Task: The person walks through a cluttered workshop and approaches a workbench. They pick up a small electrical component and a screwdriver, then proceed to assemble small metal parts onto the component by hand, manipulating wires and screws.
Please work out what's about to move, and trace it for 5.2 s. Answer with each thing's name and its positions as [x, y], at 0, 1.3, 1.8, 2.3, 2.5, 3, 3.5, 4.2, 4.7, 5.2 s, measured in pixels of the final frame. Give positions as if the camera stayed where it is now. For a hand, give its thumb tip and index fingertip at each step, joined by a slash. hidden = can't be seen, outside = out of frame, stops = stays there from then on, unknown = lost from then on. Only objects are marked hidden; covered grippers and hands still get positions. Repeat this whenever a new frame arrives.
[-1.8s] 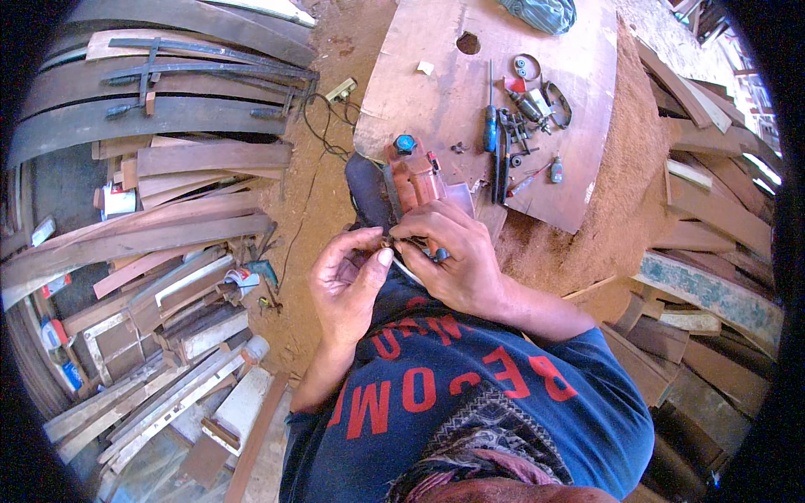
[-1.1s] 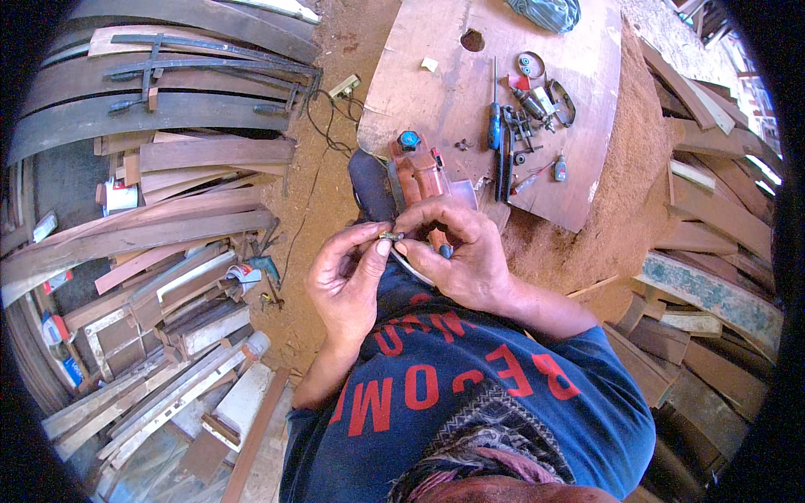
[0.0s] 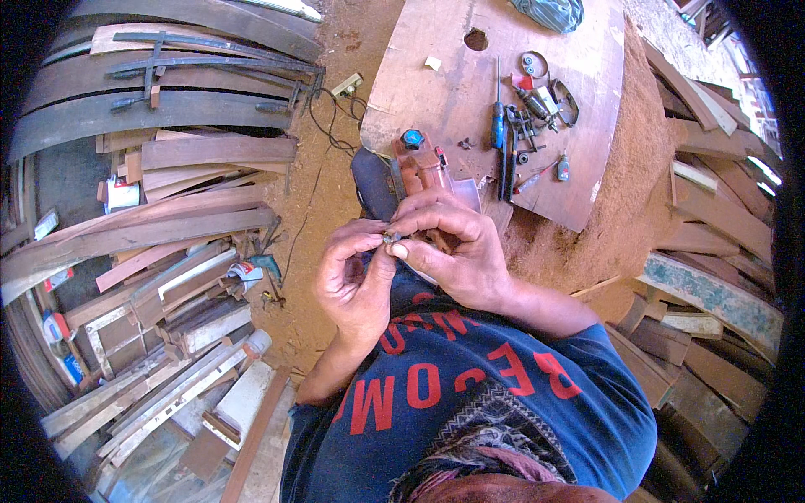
small carbon brush with spring and brass tab: [391, 238] [389, 230] [394, 270] [393, 284] [391, 282] [396, 286] [423, 285] [401, 287] [386, 270] [386, 247]
left hand: [392, 246]/[376, 238] [385, 244]/[377, 225] [392, 271]/[390, 267] [391, 292]/[380, 284] [389, 289]/[377, 281] [396, 290]/[392, 281] [420, 293]/[421, 284] [396, 290]/[396, 284] [378, 274]/[376, 262] [380, 252]/[376, 241]
right hand: [398, 250]/[393, 235] [405, 240]/[402, 226] [408, 275]/[407, 266] [405, 292]/[405, 283] [405, 289]/[405, 281] [410, 291]/[410, 283] [430, 292]/[427, 282] [415, 293]/[410, 284] [407, 285]/[400, 273] [403, 258]/[405, 241]

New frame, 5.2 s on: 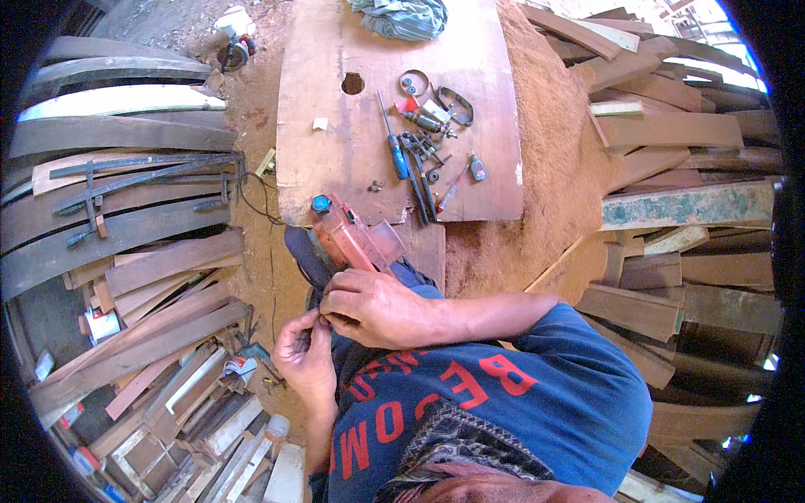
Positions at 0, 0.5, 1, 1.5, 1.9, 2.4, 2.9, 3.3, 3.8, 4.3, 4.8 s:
small carbon brush with spring and brass tab: [321, 317] [321, 301] [328, 299] [332, 297] [335, 301] [323, 297] [328, 294] [324, 293] [326, 303] [332, 309] [330, 313]
left hand: [321, 321]/[313, 313] [325, 310]/[313, 301] [329, 307]/[324, 301] [330, 306]/[328, 302] [335, 309]/[331, 305] [323, 303]/[318, 296] [332, 308]/[328, 297] [324, 305]/[325, 290] [326, 313]/[316, 300] [331, 315]/[319, 308] [331, 320]/[319, 308]
right hand: [336, 322]/[331, 308] [336, 314]/[331, 299] [340, 307]/[340, 297] [344, 307]/[343, 297] [344, 312]/[349, 302] [338, 309]/[330, 292] [340, 308]/[335, 291] [339, 306]/[331, 295] [341, 306]/[332, 297] [341, 311]/[333, 308] [338, 317]/[327, 312]

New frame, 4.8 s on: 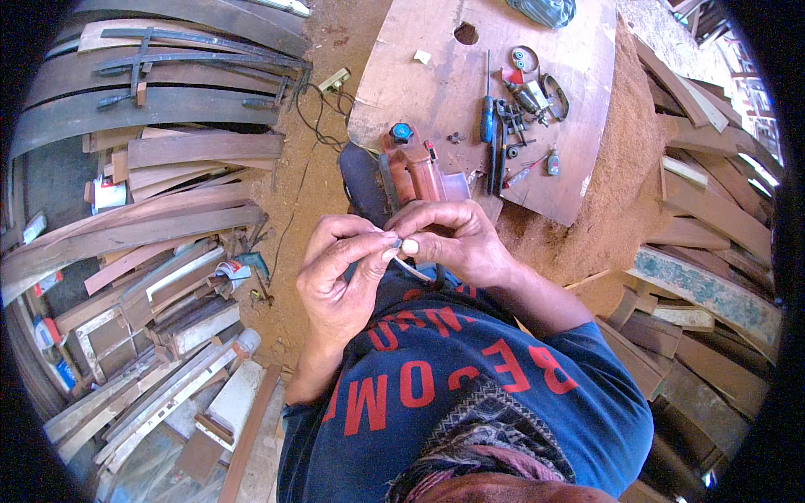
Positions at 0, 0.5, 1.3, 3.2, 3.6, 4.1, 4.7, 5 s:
small carbon brush with spring and brass tab: [398, 243] [397, 242] [392, 230] [420, 220] [426, 229] [411, 210] [409, 216] [397, 209]
left hand: [396, 251]/[391, 234] [394, 248]/[386, 234] [387, 235]/[377, 226] [411, 230]/[414, 221] [417, 233]/[423, 224] [416, 216]/[413, 195] [399, 215]/[402, 204] [388, 212]/[394, 198]
right hand: [404, 250]/[392, 241] [403, 245]/[396, 240] [402, 242]/[396, 230] [425, 229]/[422, 219] [432, 235]/[430, 228] [449, 201]/[447, 197] [469, 145]/[468, 137] [464, 141]/[466, 135]

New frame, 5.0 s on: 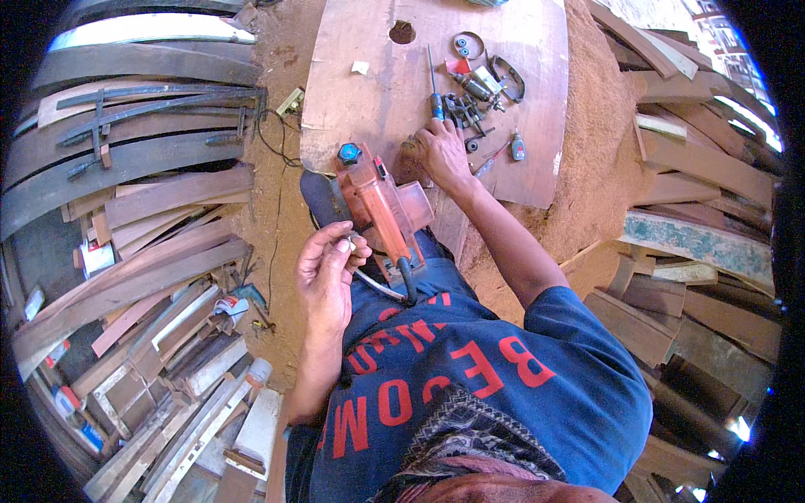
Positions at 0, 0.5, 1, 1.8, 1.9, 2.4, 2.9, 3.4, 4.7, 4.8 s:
small carbon brush with spring and brass tab: [351, 238] [361, 211] [355, 230] [352, 235] [347, 236] [341, 241] [343, 240] [344, 237] [335, 243] [333, 245]
small dark carbon brush with spring: [410, 145] [373, 214] [367, 235] [369, 227] [366, 217] [355, 229] [355, 231] [355, 230] hidden hidden
left hand: [342, 244]/[345, 228] [354, 226]/[355, 206] [351, 240]/[351, 227] [347, 247]/[342, 222] [343, 247]/[337, 219] [340, 251]/[329, 227] [343, 254]/[324, 226] [344, 252]/[326, 225] [336, 252]/[322, 230] [333, 253]/[320, 233]
right hand: [420, 145]/[420, 138] [386, 222]/[383, 201] [379, 246]/[372, 228] [380, 232]/[373, 219] [380, 227]/[376, 215] [368, 237]/[361, 227] [366, 244]/[358, 225] [370, 230]/[358, 222] [428, 133]/[425, 124] [431, 128]/[428, 120]

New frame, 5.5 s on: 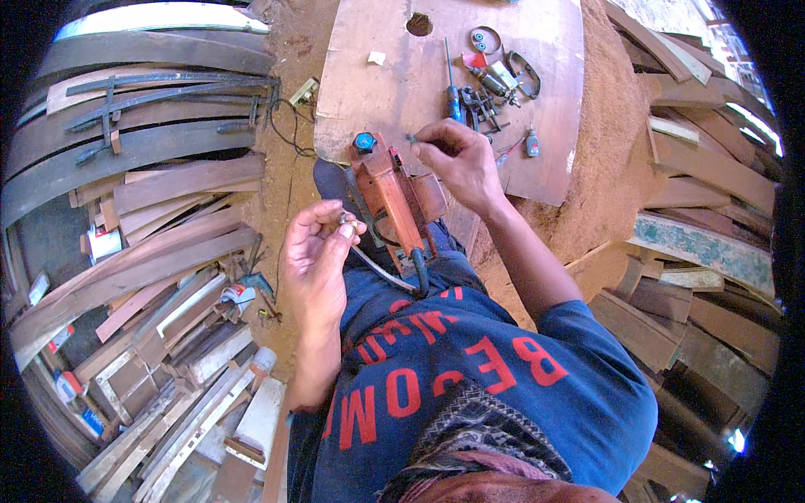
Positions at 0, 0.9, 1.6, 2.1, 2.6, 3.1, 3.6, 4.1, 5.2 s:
small carbon brush with spring and brass tab: [346, 220] [364, 228] [362, 230] [363, 232] [367, 236] [367, 235] [360, 232] [350, 233] [361, 241]
small dark metal piece: [411, 138] [373, 232] [373, 234] [371, 231] stops
left hand: [345, 227]/[340, 210] [363, 233]/[359, 218] [363, 237]/[355, 221] [368, 244]/[357, 224] [373, 245]/[360, 224] [365, 243]/[359, 223] [361, 244]/[341, 220] [355, 241]/[319, 222] [363, 246]/[324, 224]
right hand: [417, 151]/[421, 144] [387, 238]/[384, 218] [383, 236]/[386, 223] [384, 233]/[387, 220] [378, 241]/[380, 225] [376, 240]/[381, 227] [376, 239]/[382, 226] [376, 237]/[381, 225] [372, 239]/[369, 226]

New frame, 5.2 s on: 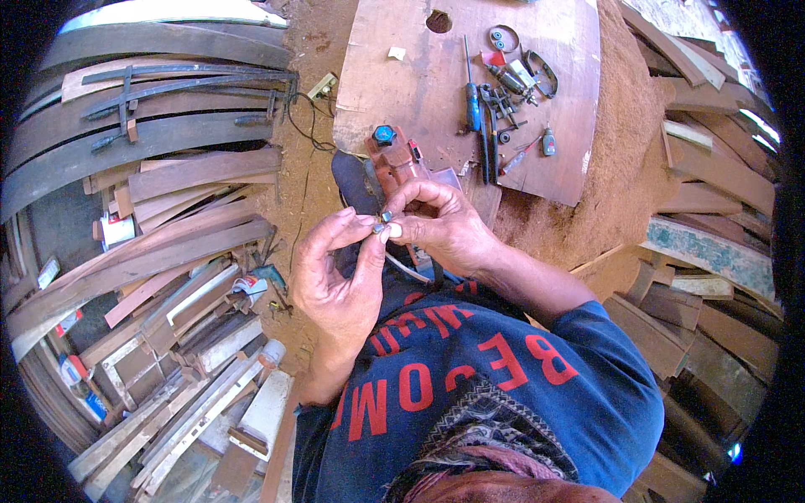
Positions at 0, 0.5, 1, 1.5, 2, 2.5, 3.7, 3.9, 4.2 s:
small carbon brush with spring and brass tab: [379, 229] [381, 228] [363, 223] [382, 214] [398, 211] [380, 218] [417, 197] [413, 200] [403, 200]
left hand: [380, 234]/[343, 210] [381, 235]/[348, 211] [367, 232]/[353, 215] [386, 224]/[374, 210] [397, 215]/[385, 204] [376, 221]/[365, 209] [419, 212]/[412, 182] [416, 213]/[411, 188] [406, 212]/[400, 191]
right hand: [390, 229]/[387, 216] [390, 227]/[388, 216] [474, 138]/[476, 129] [459, 153]/[460, 140] [438, 183]/[438, 167] [542, 75]/[539, 68] [433, 186]/[417, 187] [427, 190]/[413, 194] [414, 197]/[405, 200]

